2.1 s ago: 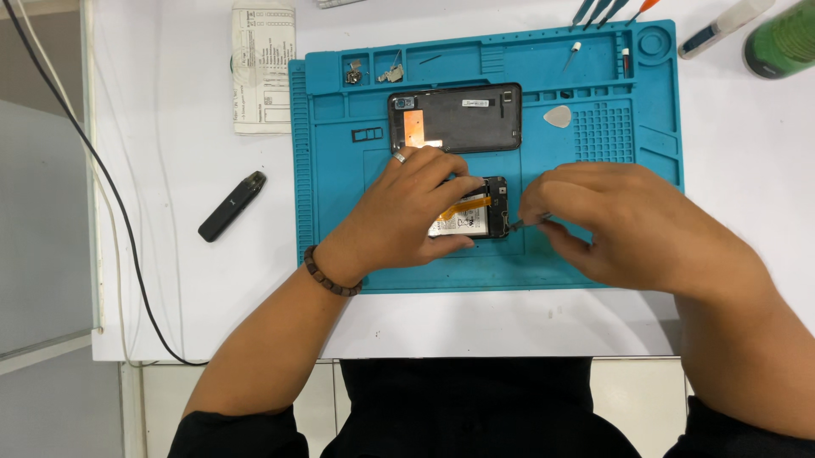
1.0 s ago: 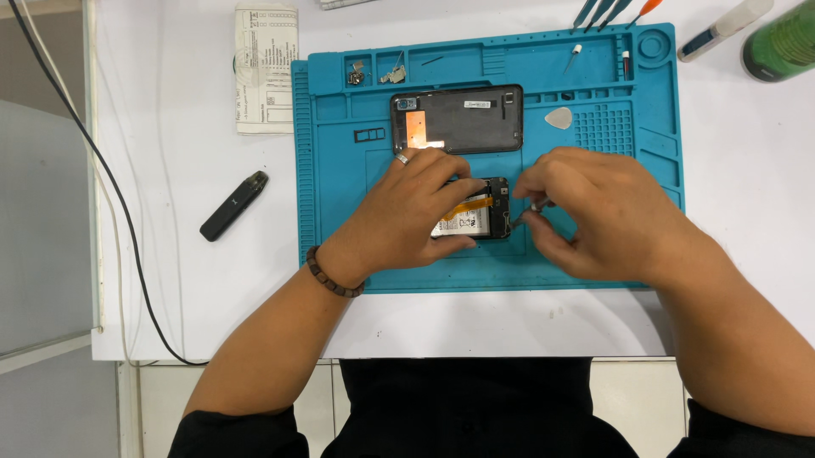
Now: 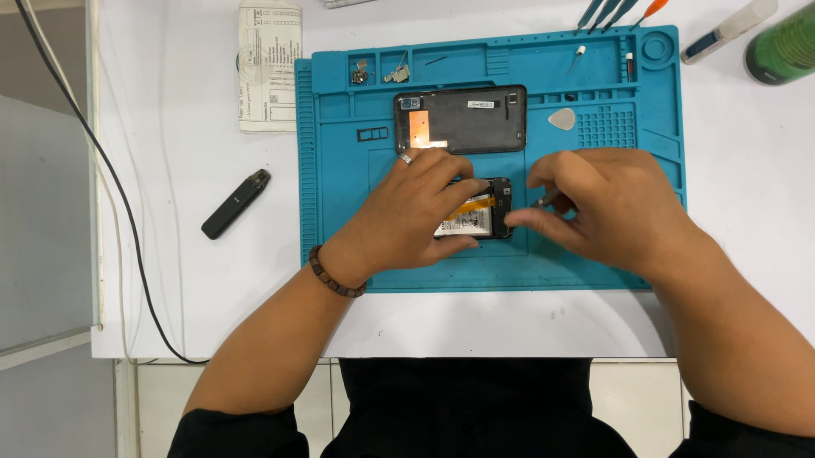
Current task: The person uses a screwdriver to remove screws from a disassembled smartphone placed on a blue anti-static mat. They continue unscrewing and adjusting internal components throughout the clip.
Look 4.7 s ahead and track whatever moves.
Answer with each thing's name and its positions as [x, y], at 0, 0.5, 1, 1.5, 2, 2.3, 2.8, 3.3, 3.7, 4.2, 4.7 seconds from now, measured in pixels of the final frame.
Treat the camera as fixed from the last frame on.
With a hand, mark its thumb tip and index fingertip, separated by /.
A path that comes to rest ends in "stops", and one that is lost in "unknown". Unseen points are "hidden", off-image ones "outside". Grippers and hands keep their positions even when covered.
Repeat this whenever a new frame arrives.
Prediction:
slim gray precision screwdriver: [546, 200] [540, 202] [544, 197] [548, 197] [546, 180] [561, 171] [555, 180] [539, 200] [538, 200] hidden hidden
left hand: [478, 246]/[483, 187] [476, 246]/[482, 187] [475, 246]/[483, 187] [476, 246]/[484, 187] [484, 210]/[481, 209] [435, 144]/[418, 161] [445, 162]/[453, 145] [471, 226]/[478, 189] [476, 232]/[479, 189] stops
right hand: [512, 225]/[542, 181] [518, 225]/[530, 188] [539, 208]/[532, 183] [545, 200]/[543, 177] [533, 182]/[549, 161] [547, 169]/[571, 152] [544, 177]/[555, 163] [528, 204]/[530, 189] [518, 204]/[531, 192] [510, 224]/[522, 217] [501, 229]/[529, 229]

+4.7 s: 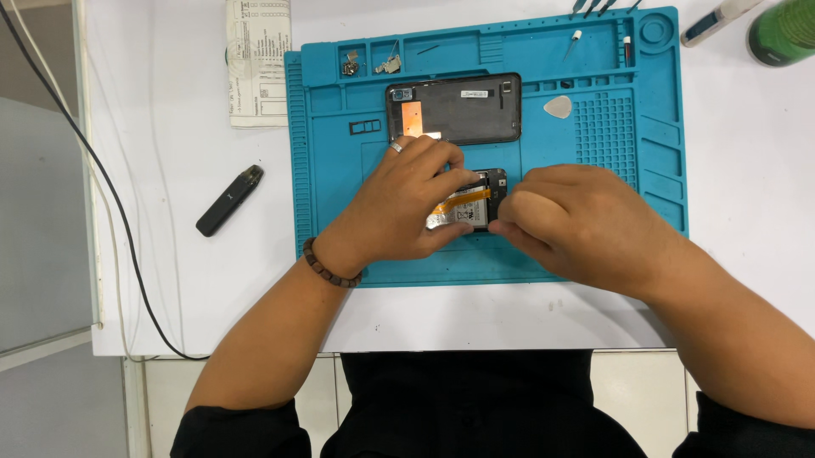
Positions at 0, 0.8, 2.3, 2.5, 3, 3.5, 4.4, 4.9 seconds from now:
left hand: [472, 228]/[475, 182] [472, 230]/[475, 182] [470, 231]/[473, 183] [470, 231]/[470, 184] [467, 233]/[472, 181] [460, 238]/[468, 150] stops
right hand: [495, 221]/[523, 220] [509, 221]/[520, 208] [511, 216]/[520, 211] [533, 219]/[510, 214] [512, 216]/[525, 212] [497, 229]/[537, 201] [510, 217]/[515, 204] [502, 214]/[532, 205]

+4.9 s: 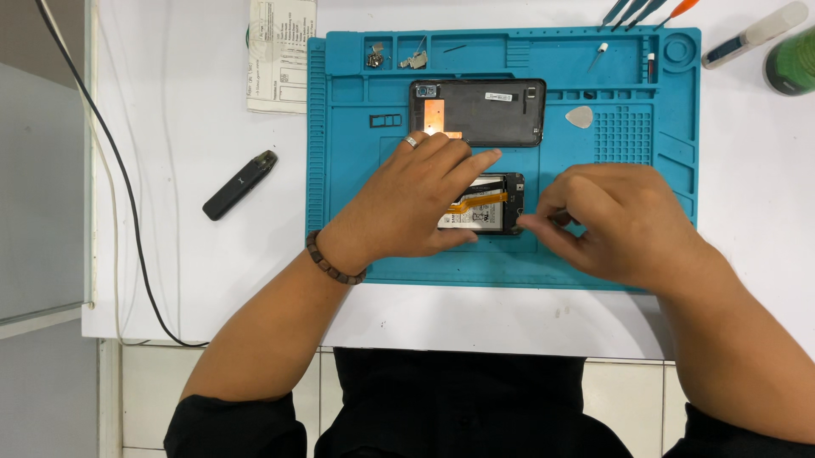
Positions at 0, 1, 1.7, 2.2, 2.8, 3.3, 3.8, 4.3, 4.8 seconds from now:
slim gray precision screwdriver: [550, 218] [545, 214] [546, 214] [552, 212] [555, 214] [551, 213] [580, 189] [581, 164] [580, 162]
left hand: [472, 242]/[493, 156] [471, 243]/[493, 158] [472, 241]/[493, 158] [472, 242]/[493, 159] [472, 241]/[493, 158] [471, 242]/[493, 159] [502, 233]/[502, 217] [515, 217]/[498, 243] [425, 123]/[438, 111]
right hand: [523, 218]/[555, 212] [544, 228]/[540, 208] [547, 223]/[541, 209] [534, 219]/[550, 210] [526, 218]/[557, 211] [548, 221]/[548, 209] [581, 192]/[587, 177] [584, 163]/[596, 153] [578, 159]/[590, 150]

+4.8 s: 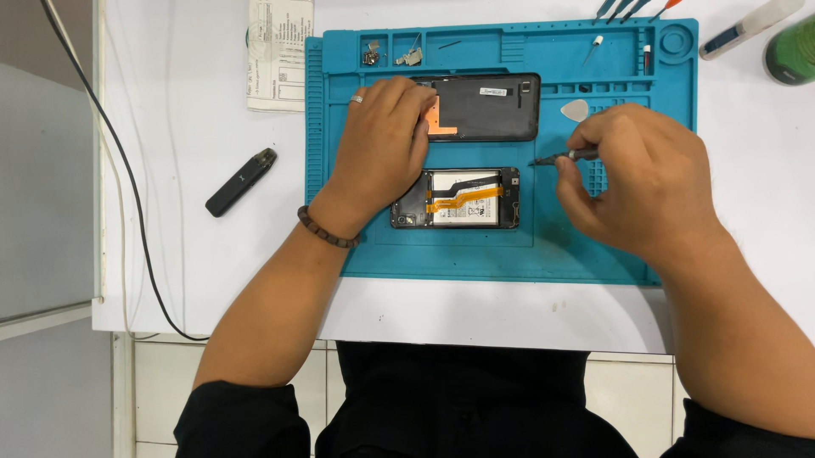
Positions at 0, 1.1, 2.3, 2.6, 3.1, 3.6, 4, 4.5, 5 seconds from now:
slim gray precision screwdriver: [573, 155] [598, 134] [552, 158] [558, 149] [557, 165] [549, 169] [544, 163] [547, 157] [546, 152]
opened smartphone with exposed battery: [455, 198] [503, 203] [513, 205] [517, 207] [514, 202] stops
left hand: [420, 119]/[432, 106] [519, 235]/[538, 161] [481, 230]/[512, 154] [483, 230]/[513, 159] [483, 231]/[514, 158] [491, 235]/[514, 159] [489, 231]/[509, 154] [477, 229]/[498, 149] [476, 229]/[491, 154]
right hand: [571, 153]/[582, 143] [592, 129]/[615, 116] [542, 157]/[560, 123] [542, 156]/[560, 123] [544, 163]/[555, 142] [528, 173]/[542, 151] [522, 169]/[537, 143] [535, 156]/[546, 131] [538, 146]/[551, 127]

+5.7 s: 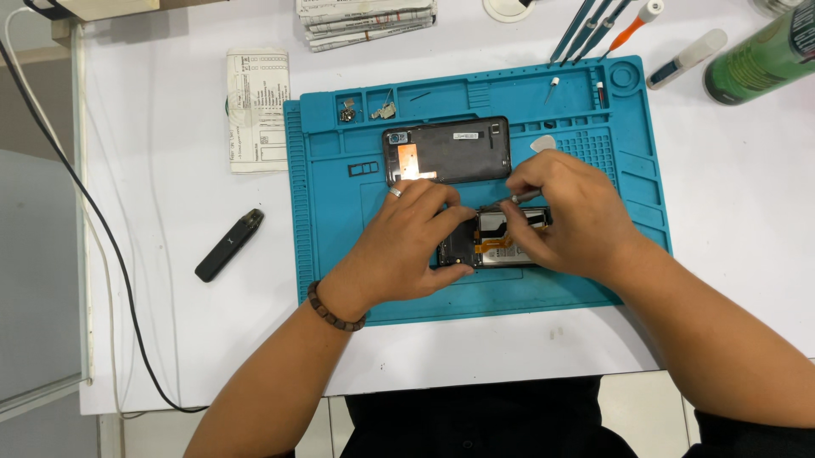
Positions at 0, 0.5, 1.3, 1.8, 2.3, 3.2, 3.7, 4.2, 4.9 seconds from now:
slim gray precision screwdriver: [513, 201] [498, 208] [504, 205] [502, 205] [504, 206] [494, 204] [498, 200] [495, 199] [508, 191]
left hand: [467, 267]/[469, 216] [468, 269]/[466, 212] [470, 267]/[467, 215] [475, 259]/[467, 209] [473, 258]/[465, 219] [471, 251]/[465, 215] [470, 246]/[466, 214] [469, 234]/[468, 212] [471, 224]/[469, 216]
right hand: [509, 199]/[510, 184] [491, 205]/[494, 203] [488, 204]/[499, 204] [491, 199]/[507, 199] [489, 199]/[505, 197] [497, 205]/[490, 202] [495, 207]/[489, 194] [492, 209]/[490, 185] [501, 185]/[509, 178]

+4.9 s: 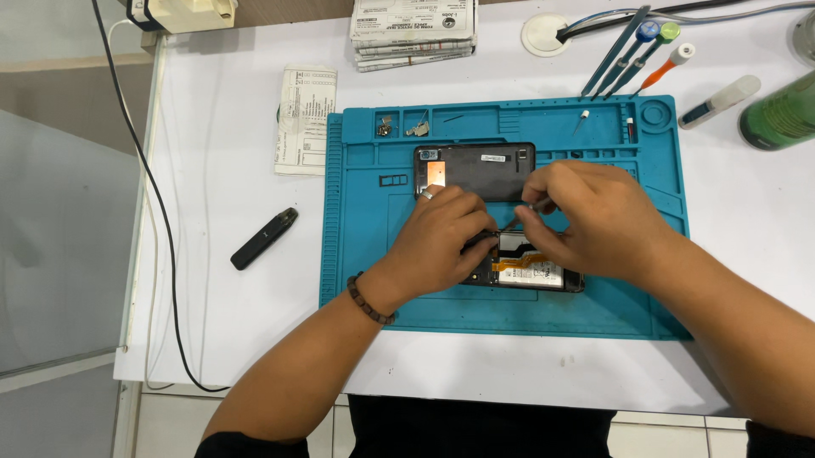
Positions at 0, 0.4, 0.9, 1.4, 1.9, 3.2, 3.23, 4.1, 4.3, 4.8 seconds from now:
slim gray precision screwdriver: [530, 211] [533, 212] [540, 197] [549, 181] [555, 176] [557, 172] [556, 176] [550, 184] [557, 196] [539, 233]
left hand: [492, 241]/[491, 233] [495, 231]/[491, 229] [491, 238]/[490, 234] [486, 235]/[484, 238] [487, 241]/[480, 245] [492, 246]/[486, 241] [492, 244]/[485, 239] [456, 169]/[468, 162] [475, 240]/[479, 209] [484, 289]/[497, 224]
right hand: [524, 205]/[531, 198] [523, 206]/[527, 199] [530, 189]/[536, 181] [546, 163]/[559, 160] [547, 164]/[559, 159] [546, 163]/[558, 154] [546, 162]/[558, 154] [548, 166]/[560, 161] [561, 175]/[567, 170] [533, 219]/[540, 206]

